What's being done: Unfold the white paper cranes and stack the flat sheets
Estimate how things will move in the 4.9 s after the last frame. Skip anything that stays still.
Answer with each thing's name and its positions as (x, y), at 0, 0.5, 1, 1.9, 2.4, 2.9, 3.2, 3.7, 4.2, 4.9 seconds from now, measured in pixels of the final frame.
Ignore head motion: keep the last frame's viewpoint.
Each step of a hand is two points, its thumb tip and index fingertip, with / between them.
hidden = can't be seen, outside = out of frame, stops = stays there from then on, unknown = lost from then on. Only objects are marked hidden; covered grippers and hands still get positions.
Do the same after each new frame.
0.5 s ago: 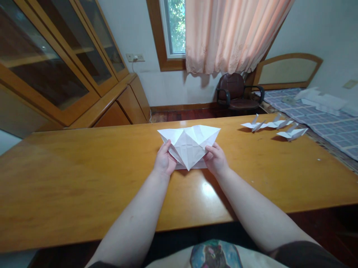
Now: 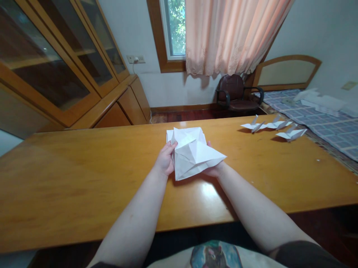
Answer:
white origami paper sheet: hidden hidden hidden (193, 140) (182, 137) (187, 142) (186, 144) (180, 143) (182, 148) (195, 145)
left hand: (178, 143)/(180, 138) (177, 143)/(178, 140) (177, 144)/(177, 140) (177, 143)/(175, 140) (169, 141)/(167, 139) (169, 150)/(171, 147) (181, 154)/(179, 145) (188, 161)/(188, 151) (186, 159)/(175, 148) (189, 141)/(184, 134)
right hand: (205, 142)/(191, 145) (207, 142)/(196, 145) (205, 146)/(198, 144) (207, 140)/(206, 141) (204, 142)/(205, 142) (209, 145)/(211, 151) (207, 153)/(209, 154) (190, 151)/(187, 146) (192, 139)/(196, 131) (196, 138)/(198, 130)

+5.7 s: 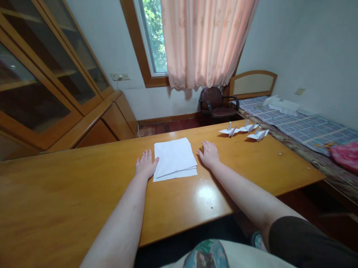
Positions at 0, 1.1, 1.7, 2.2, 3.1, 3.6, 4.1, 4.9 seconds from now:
white paper crane: (258, 136) (250, 138) (185, 153) (183, 160) (180, 158) (184, 165) (182, 164) (180, 157)
left hand: (157, 157)/(149, 150) (149, 154)/(147, 148) (177, 159)/(174, 148) (176, 156)/(177, 152) (177, 156)/(174, 157) (179, 157)/(176, 158) (176, 155)/(170, 145) (182, 158)/(172, 146)
right hand: (201, 149)/(205, 141) (255, 140)/(256, 135) (189, 152)/(188, 146) (190, 154)/(193, 153) (184, 162)/(178, 160) (185, 158)/(183, 155) (185, 157)/(184, 158) (186, 155)/(185, 153)

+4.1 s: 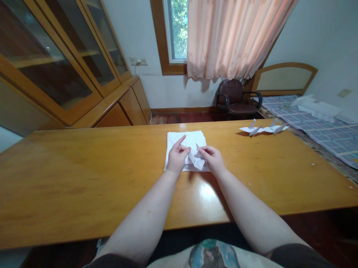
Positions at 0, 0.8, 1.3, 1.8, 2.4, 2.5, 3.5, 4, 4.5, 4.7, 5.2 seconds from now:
white paper crane: (196, 158) (194, 150) (191, 147) (195, 149) (197, 146) (197, 146) (196, 147) (195, 150) (196, 146) (195, 146) (193, 146)
left hand: (191, 148)/(185, 136) (196, 151)/(186, 137) (194, 150)/(184, 148) (189, 146)/(193, 141) (195, 152)/(191, 145) (194, 152)/(192, 149) (194, 152)/(189, 137) (189, 155)/(190, 137) (187, 152)/(189, 152) (186, 151)/(186, 152) (189, 152)/(192, 149)
right hand: (199, 150)/(198, 152) (201, 149)/(200, 147) (195, 154)/(198, 149) (199, 150)/(202, 148) (201, 149)/(202, 146) (196, 156)/(200, 146) (198, 152)/(201, 138) (200, 150)/(199, 155) (204, 147)/(202, 139) (199, 150)/(200, 142) (197, 152)/(195, 147)

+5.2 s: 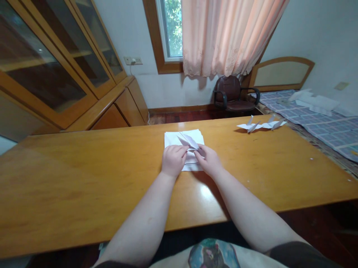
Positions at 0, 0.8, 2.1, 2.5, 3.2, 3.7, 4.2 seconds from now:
white paper crane: (191, 145) (203, 149) (194, 148) (194, 146) (193, 150) stops
left hand: (187, 151)/(190, 149) (189, 153)/(194, 150) (190, 146)/(193, 150) (192, 149)/(188, 151) (191, 150)/(188, 149) (194, 154)/(192, 147) (191, 153)/(190, 148)
right hand: (194, 152)/(192, 147) (205, 142)/(202, 143) (197, 147)/(197, 145) (191, 156)/(192, 147) (198, 148)/(203, 147) (197, 149)/(201, 147) (195, 151)/(198, 149)

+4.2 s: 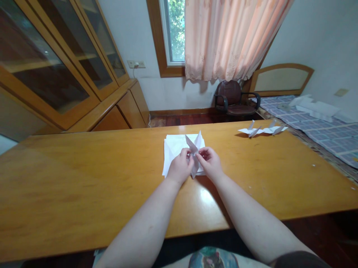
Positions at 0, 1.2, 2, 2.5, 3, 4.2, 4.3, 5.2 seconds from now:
left hand: (192, 157)/(191, 152) (192, 152)/(191, 149) (194, 154)/(194, 151) (190, 150)/(193, 155) (193, 155)/(190, 151) stops

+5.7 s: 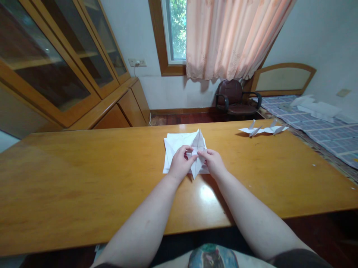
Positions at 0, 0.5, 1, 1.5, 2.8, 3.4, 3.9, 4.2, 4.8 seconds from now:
left hand: (196, 156)/(193, 151) (198, 160)/(199, 151) (195, 159)/(198, 150) (193, 151)/(189, 145) (189, 154)/(190, 152) (190, 151)/(188, 149) (189, 152)/(191, 150) (188, 155)/(194, 153) (195, 156)/(191, 153)
right hand: (199, 152)/(199, 156) (200, 151)/(197, 152) (200, 150)/(199, 153) (197, 153)/(198, 154) (201, 152)/(200, 145) (202, 149)/(202, 148) (199, 154)/(197, 152) stops

